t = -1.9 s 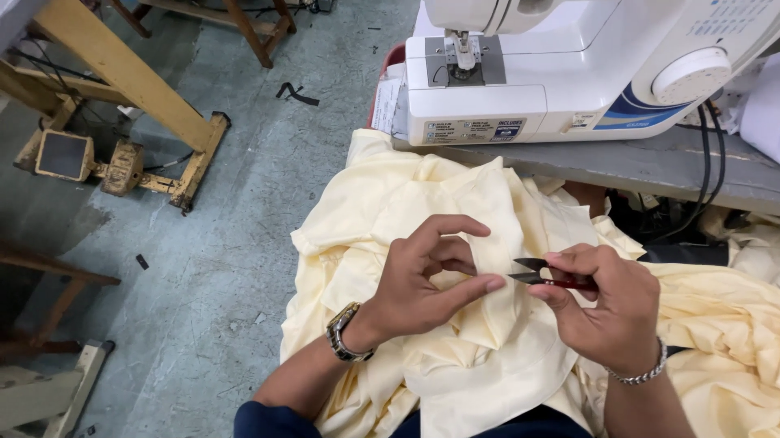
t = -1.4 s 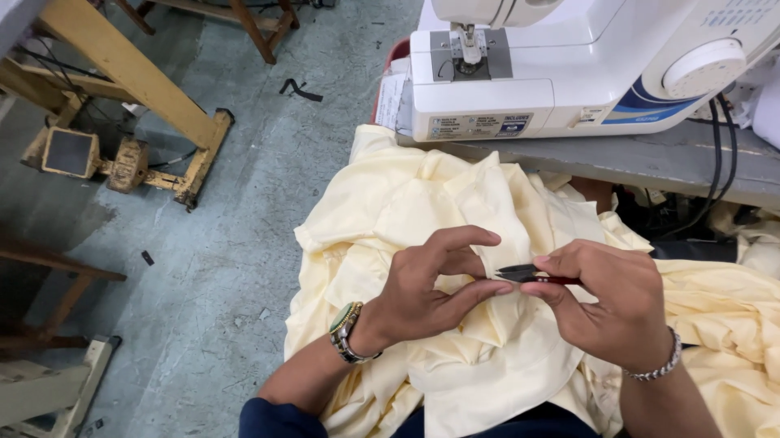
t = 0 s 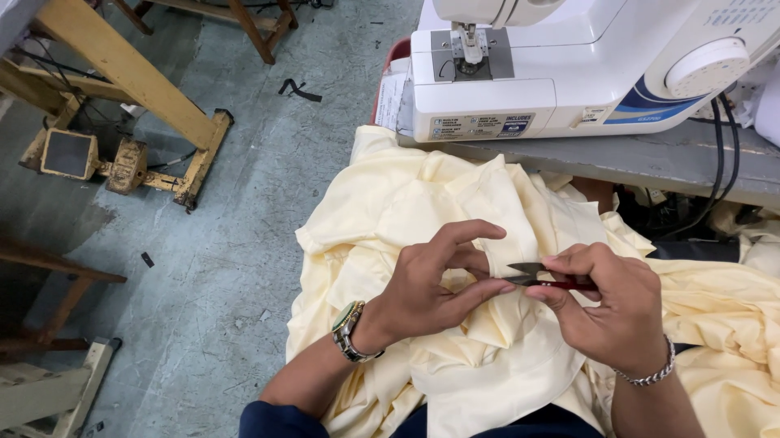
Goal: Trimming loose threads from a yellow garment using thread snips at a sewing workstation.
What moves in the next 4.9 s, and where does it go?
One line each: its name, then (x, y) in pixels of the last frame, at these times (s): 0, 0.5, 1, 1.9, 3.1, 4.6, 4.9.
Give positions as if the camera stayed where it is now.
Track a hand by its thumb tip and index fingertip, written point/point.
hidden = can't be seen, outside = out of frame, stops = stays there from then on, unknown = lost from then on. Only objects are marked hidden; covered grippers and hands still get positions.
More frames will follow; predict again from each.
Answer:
red and black thread snips: (551, 276) (561, 284) (586, 277) (579, 274) hidden (545, 306) (548, 304)
pale yellow garment: (469, 286) (470, 287) (475, 283) (499, 305) (498, 275) (487, 277) (489, 276)
left hand: (509, 289)/(494, 232) (510, 286)/(492, 239) (485, 253)/(467, 219) (650, 158)/(639, 177) (493, 245)/(492, 241) (498, 274)/(506, 270) (502, 280)/(511, 275)
right hand: (526, 293)/(555, 268) (535, 307)/(554, 268) (555, 261)/(544, 261) (516, 276)/(543, 299) (681, 311)/(704, 286) (528, 311)/(537, 301) (529, 306)/(542, 298)

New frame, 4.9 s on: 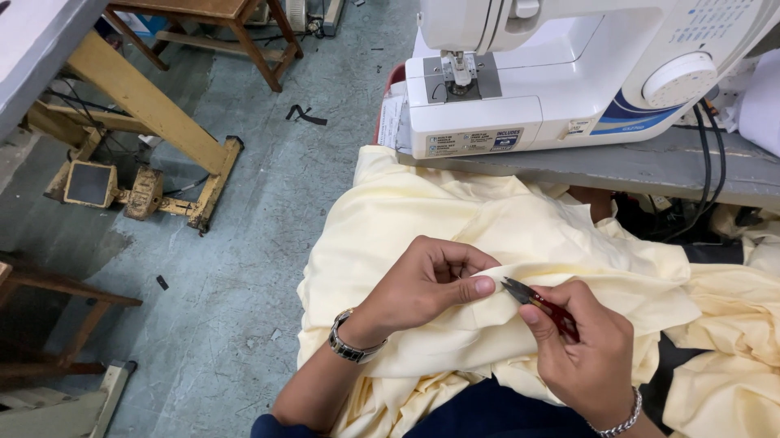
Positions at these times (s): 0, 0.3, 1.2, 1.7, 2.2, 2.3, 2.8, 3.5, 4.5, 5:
red and black thread snips: (542, 307) (540, 301) (534, 298) (528, 292) (531, 300) (549, 298) (588, 316) (552, 314) (481, 227) (518, 224)
left hand: (495, 283)/(504, 279) (493, 283)/(505, 275) (482, 256)/(482, 263) (445, 226)/(450, 244) (489, 255)/(491, 265) (508, 272)/(504, 284) (466, 254)/(453, 273) (307, 279)/(328, 263) (436, 200)/(423, 206) (453, 196)/(462, 222)
right hand: (524, 309)/(537, 302) (519, 305)/(537, 297) (515, 301)/(529, 296) (511, 299)/(526, 292) (527, 311)/(519, 288) (503, 315)/(513, 292) (544, 287)/(551, 285) (525, 285)/(514, 285) (462, 242)/(457, 231) (513, 237)/(493, 209)

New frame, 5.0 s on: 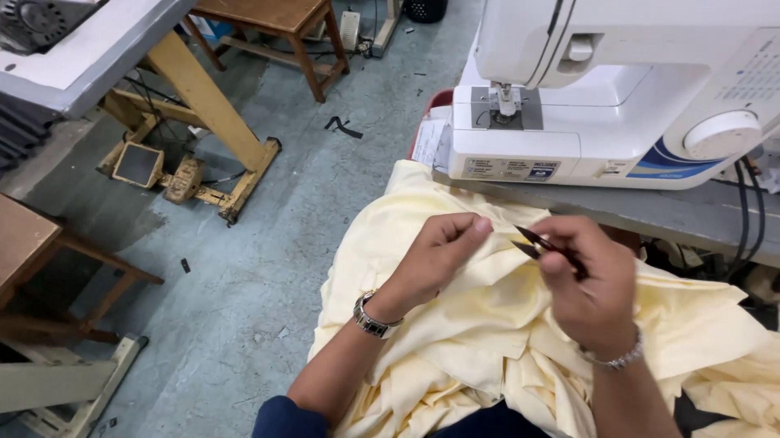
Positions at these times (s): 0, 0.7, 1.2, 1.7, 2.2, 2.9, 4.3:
red and black thread snips: (550, 251) (512, 249) (501, 253) (496, 258) (501, 256) (511, 255) (508, 260)
pale yellow garment: (494, 307) (488, 305) (482, 302) (480, 301) (484, 304) (513, 305) (495, 306)
left hand: (486, 218)/(492, 244) (458, 239)/(473, 234) (459, 242)/(472, 234) (457, 252)/(466, 244) (458, 265)/(473, 241) (470, 239)/(474, 239) (474, 238)/(476, 245)
right hand: (544, 261)/(526, 234) (493, 247)/(500, 240) (480, 255)/(490, 244) (478, 253)/(481, 251) (482, 257)/(491, 247) (496, 256)/(497, 251) (490, 255)/(494, 252)

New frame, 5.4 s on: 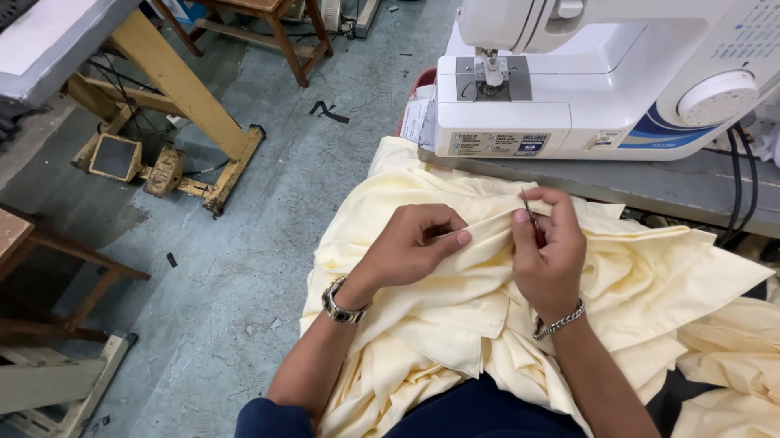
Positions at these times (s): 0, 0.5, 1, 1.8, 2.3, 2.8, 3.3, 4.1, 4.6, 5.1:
red and black thread snips: (533, 220) (497, 234) (495, 240) (499, 236) (498, 236) (498, 235) (498, 235) (506, 234) (526, 229) (523, 234)
left hand: (466, 239)/(468, 244) (452, 217)/(459, 221) (452, 220)/(462, 225) (446, 202)/(455, 209) (447, 202)/(457, 209) (452, 208)/(461, 213) (454, 211)/(465, 214) (449, 208)/(459, 211) (421, 205)/(426, 202) (462, 216)/(465, 229)
right hand: (522, 215)/(522, 206) (482, 238)/(499, 229) (478, 239)/(496, 237) (483, 234)/(497, 235) (482, 234)/(497, 234) (484, 231)/(498, 233) (485, 230)/(497, 232) (482, 232)/(503, 218) (516, 218)/(513, 231) (506, 233)/(515, 218)

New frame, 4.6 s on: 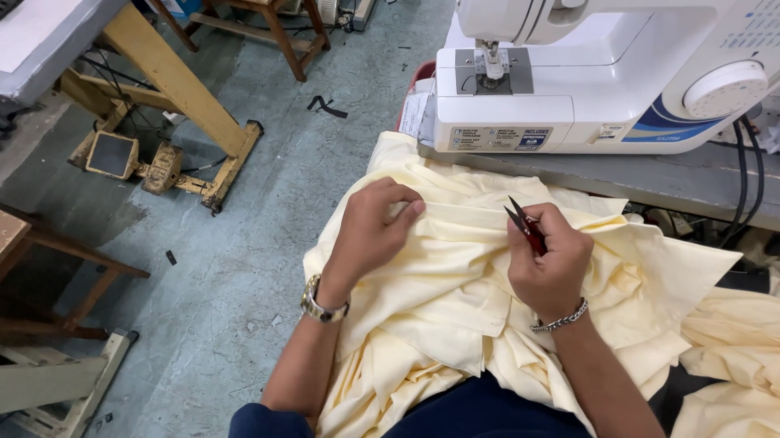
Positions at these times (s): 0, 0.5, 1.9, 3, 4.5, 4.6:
red and black thread snips: (528, 226) (525, 231) (503, 238) (496, 239) (531, 236) (533, 235)
left hand: (420, 202)/(426, 199) (463, 213)/(465, 226) (461, 219)/(467, 219) (457, 214)/(449, 235) (483, 221)/(492, 216) (493, 230)/(489, 239)
right hand: (518, 215)/(514, 228) (508, 231)/(516, 215) (485, 235)/(498, 233) (474, 237)/(493, 236) (513, 223)/(504, 233) (513, 220)/(505, 213)

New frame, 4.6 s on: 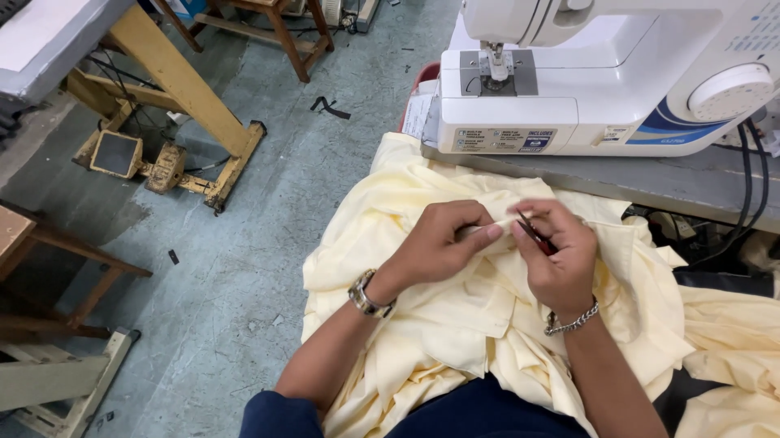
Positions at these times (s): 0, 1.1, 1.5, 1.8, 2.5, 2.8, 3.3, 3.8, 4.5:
red and black thread snips: (536, 235) (513, 228) (513, 226) (514, 224) (516, 225) (514, 224) (510, 230) (512, 224) (500, 228)
left hand: (496, 230)/(492, 239) (464, 204)/(474, 208) (466, 206)/(478, 205) (464, 204)/(477, 203) (462, 208)/(477, 201) (467, 214)/(480, 206) (462, 218)/(478, 208) (465, 207)/(484, 208) (460, 200)/(465, 206)
right hand: (516, 220)/(508, 213) (496, 226)/(512, 221) (497, 222)/(514, 221) (500, 219)/(515, 219) (502, 221)/(516, 219) (500, 222)/(515, 220) (494, 226)/(505, 225) (502, 222)/(511, 218) (492, 226)/(499, 226)

